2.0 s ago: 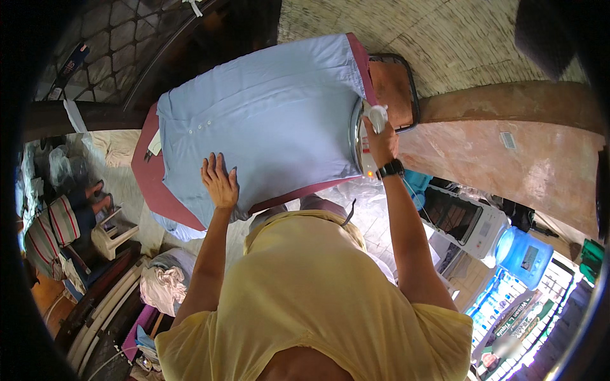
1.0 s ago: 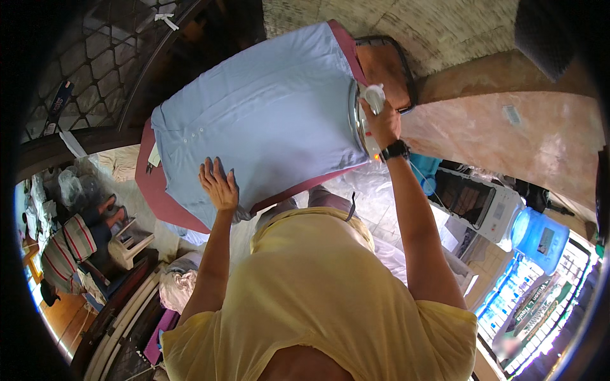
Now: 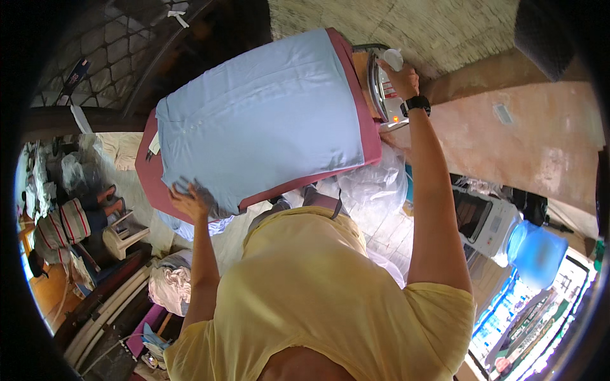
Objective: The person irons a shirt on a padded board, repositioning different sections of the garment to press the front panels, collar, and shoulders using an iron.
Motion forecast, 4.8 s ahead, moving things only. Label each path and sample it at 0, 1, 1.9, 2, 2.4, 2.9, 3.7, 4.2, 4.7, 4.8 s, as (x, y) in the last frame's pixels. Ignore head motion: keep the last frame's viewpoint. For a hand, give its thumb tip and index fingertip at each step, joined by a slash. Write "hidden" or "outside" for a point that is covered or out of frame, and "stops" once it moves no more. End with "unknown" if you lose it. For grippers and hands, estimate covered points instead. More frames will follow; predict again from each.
light blue shirt: (259, 119) (257, 127) (257, 117) (252, 120) (259, 141) (267, 159) (263, 140) (268, 147) stops
left hand: (192, 182)/(173, 183) (180, 191)/(182, 197) (189, 193)/(193, 198) (181, 199)/(187, 201) (184, 238)/(185, 234) (208, 246)/(203, 246) (163, 177)/(157, 176) (165, 122)/(160, 124) (211, 109)/(206, 105) (207, 105)/(203, 103)
right hand: (379, 63)/(394, 70) (378, 73)/(399, 70) (359, 138)/(366, 136) (361, 130)/(364, 127) (401, 162)/(395, 144) (376, 186)/(381, 176) (329, 74)/(336, 64) (329, 59)/(335, 54) (321, 64)/(325, 60) (322, 61)/(327, 58)

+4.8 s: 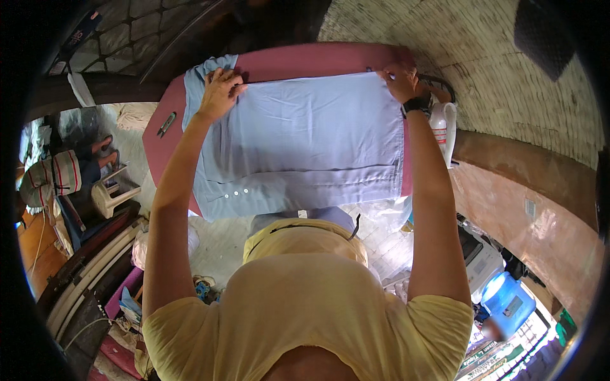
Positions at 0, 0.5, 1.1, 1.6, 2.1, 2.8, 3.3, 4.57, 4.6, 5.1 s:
white electric iron: (443, 130) (443, 130) (443, 130) (443, 130) (443, 130) (443, 130) (443, 130) (396, 136) (395, 134) (396, 103)
light blue shirt: (298, 143) (291, 144) (299, 153) (299, 156) (297, 155) (295, 152) (297, 151) (291, 142) stops
left hand: (245, 87)/(240, 84) (290, 108)/(296, 89) (384, 80)/(383, 70) (385, 77)/(385, 72) (385, 74)/(383, 69) (383, 73)/(383, 69) (387, 74)/(386, 68) (394, 78)/(402, 80) (394, 74)/(402, 74) (326, 69)/(321, 61)
right hand: (380, 74)/(386, 72) (343, 110)/(349, 91) (390, 166)/(397, 167) (390, 169)/(396, 167) (385, 162)/(393, 159) (386, 164)/(394, 164) (395, 163)/(401, 165) (389, 131)/(406, 135) (389, 128)/(405, 133) (390, 82)/(405, 98)

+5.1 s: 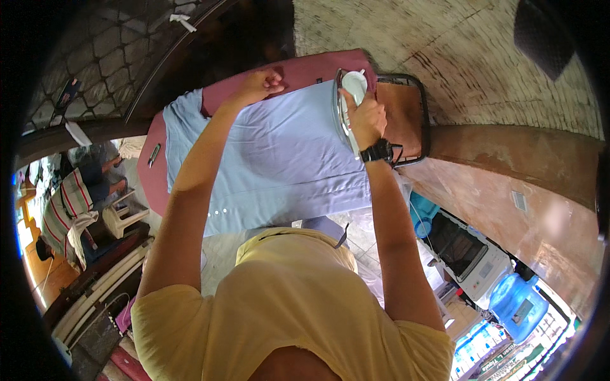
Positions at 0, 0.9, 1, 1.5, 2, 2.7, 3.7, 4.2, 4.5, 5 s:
white electric iron: (355, 110) (314, 106) (305, 111) (242, 114) (242, 124) (191, 164) (192, 160) (181, 163) (176, 168) (176, 180)
light blue shirt: (274, 162) (274, 162) (274, 162) (274, 162) (274, 162) (274, 162) (257, 162) (249, 168) (245, 171) (234, 182)
left hand: (283, 88)/(279, 81) (225, 115)/(216, 113) (219, 115)/(210, 112) (196, 114)/(195, 110) (183, 155)/(176, 158) (174, 164)/(171, 162) (174, 183)/(171, 181) (181, 180)/(174, 185) (179, 182)/(176, 185) (178, 186)/(177, 185)
right hand: (341, 89)/(363, 102) (295, 119)/(306, 96) (287, 121)/(299, 98) (228, 126)/(239, 104) (226, 137)/(233, 114) (180, 178)/(189, 155) (179, 176)/(190, 152) (170, 180)/(178, 158) (163, 184)/(171, 162) (166, 195)/(172, 173)

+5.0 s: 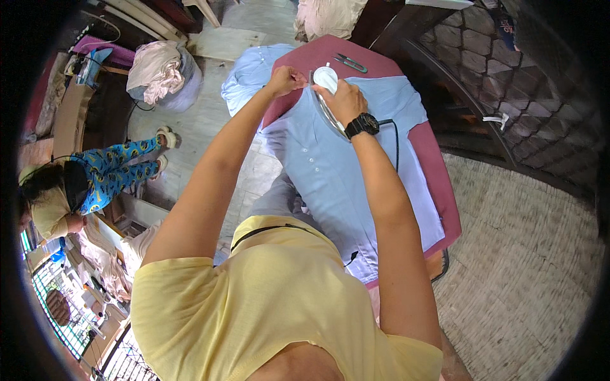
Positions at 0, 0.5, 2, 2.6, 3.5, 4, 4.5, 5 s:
white electric iron: (332, 97) (331, 109) (348, 99) (341, 128) (395, 244) (379, 228) (395, 255) (388, 244)
light blue shirt: (341, 164) (340, 167) (345, 164) (345, 181) (365, 184) (365, 181) (361, 180) (362, 175)
left hand: (304, 85)/(303, 82) (300, 81)/(300, 80) (309, 91)/(300, 86) (331, 85)/(320, 78) (314, 82)/(309, 73) (309, 77)/(304, 67) (304, 68)/(297, 59) (305, 69)/(296, 64)
right hand: (317, 91)/(340, 92) (314, 105)/(337, 100) (334, 89)/(355, 95) (326, 122)/(345, 125) (382, 246)/(399, 240) (376, 224)/(377, 226) (394, 248)/(394, 250) (387, 240)/(385, 241)

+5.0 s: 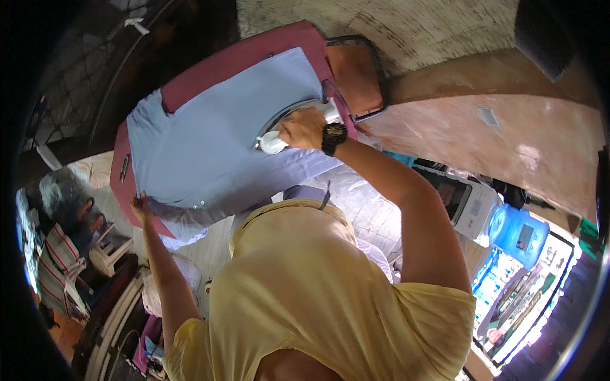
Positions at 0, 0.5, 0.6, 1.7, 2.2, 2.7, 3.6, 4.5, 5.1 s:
white electric iron: (294, 129) (235, 144) (211, 153) (234, 91) (312, 74) (344, 144) (342, 130) (342, 122) (309, 77)
light blue shirt: (229, 143) (231, 165) (229, 174) (234, 153) (234, 153) (234, 153) (262, 146) (260, 147) (244, 151)
left hand: (144, 190)/(143, 196) (148, 186)/(145, 190) (146, 191)/(144, 194) (159, 160)/(146, 159) unknown
right hand: (285, 131)/(292, 129) (216, 170)/(224, 147) (196, 178)/(207, 156) (215, 94)/(238, 84) (295, 59)/(318, 62) (341, 136)/(351, 136) (337, 119)/(347, 121) (336, 112)/(347, 108) (293, 65)/(316, 76)

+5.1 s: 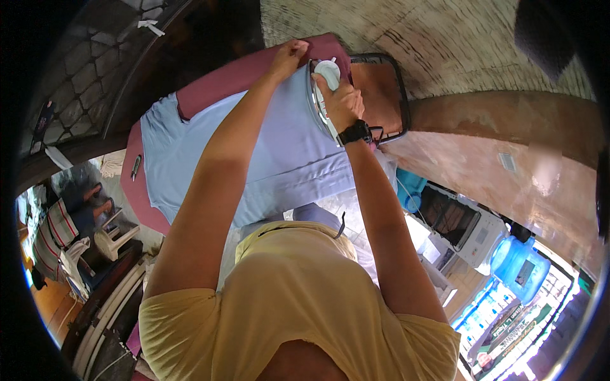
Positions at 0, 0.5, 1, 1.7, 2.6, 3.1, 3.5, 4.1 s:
white electric iron: (329, 95) (315, 107) (253, 127) (176, 174) (243, 135) (215, 134) (243, 143) (285, 138)
left hand: (305, 52)/(302, 49) (235, 146)/(228, 135) (196, 164)/(183, 154) (155, 186)/(155, 188) (195, 144)/(187, 134) (180, 120)/(178, 115) (207, 137)/(204, 121) (239, 142)/(233, 123)
right hand: (313, 82)/(336, 95) (297, 96)/(315, 96) (237, 134)/(252, 113) (167, 191)/(173, 166) (225, 143)/(243, 127) (190, 132)/(210, 120) (223, 150)/(239, 134) (268, 148)/(280, 130)

